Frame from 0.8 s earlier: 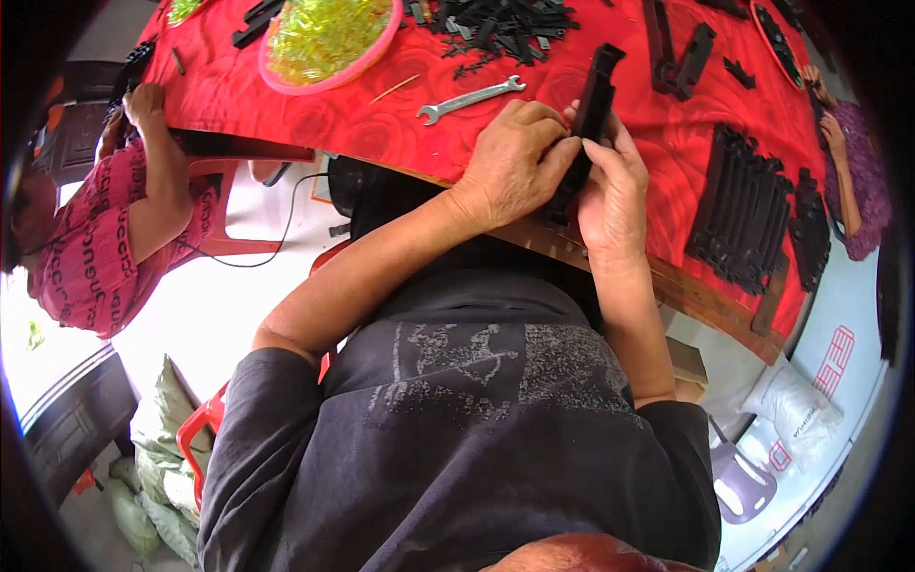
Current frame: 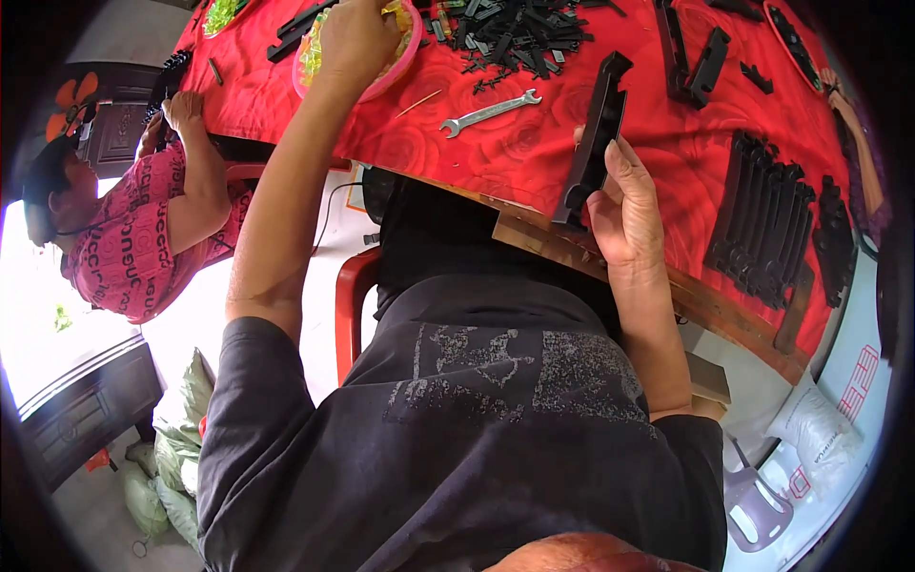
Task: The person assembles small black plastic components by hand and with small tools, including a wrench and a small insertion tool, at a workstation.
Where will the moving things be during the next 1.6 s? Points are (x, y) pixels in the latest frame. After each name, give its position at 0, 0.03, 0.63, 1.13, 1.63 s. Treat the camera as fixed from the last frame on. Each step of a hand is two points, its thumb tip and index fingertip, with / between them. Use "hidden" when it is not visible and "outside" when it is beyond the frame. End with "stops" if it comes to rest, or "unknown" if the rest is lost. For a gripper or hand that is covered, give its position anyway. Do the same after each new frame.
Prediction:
small yellow-green translucent vial: hidden hidden (502, 54) (581, 126) (585, 147)
left hand: (384, 9)/outside (384, 12)/outside (498, 51)/(503, 49) (590, 103)/(606, 94) (589, 126)/(606, 103)

